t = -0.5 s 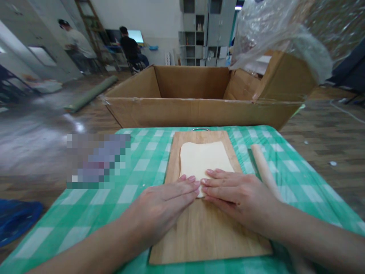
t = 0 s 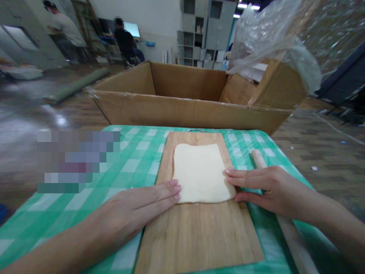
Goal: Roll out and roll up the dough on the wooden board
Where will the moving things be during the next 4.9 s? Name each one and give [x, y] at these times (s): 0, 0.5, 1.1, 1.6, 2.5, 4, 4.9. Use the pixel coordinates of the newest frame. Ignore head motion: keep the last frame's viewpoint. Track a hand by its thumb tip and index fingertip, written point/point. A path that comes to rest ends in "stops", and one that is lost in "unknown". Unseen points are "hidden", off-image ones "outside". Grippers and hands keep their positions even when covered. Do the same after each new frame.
left hand: [154, 209]/[181, 198] [164, 209]/[173, 191] [168, 208]/[185, 183] [165, 202]/[182, 171] [198, 157]/[197, 142] [183, 146]/[185, 149] [187, 155]/[188, 154]
right hand: [238, 196]/[221, 184] [234, 194]/[224, 173] [226, 193]/[212, 174] [223, 194]/[214, 166] [199, 160]/[201, 143] [202, 145]/[205, 148] [197, 152]/[191, 146]

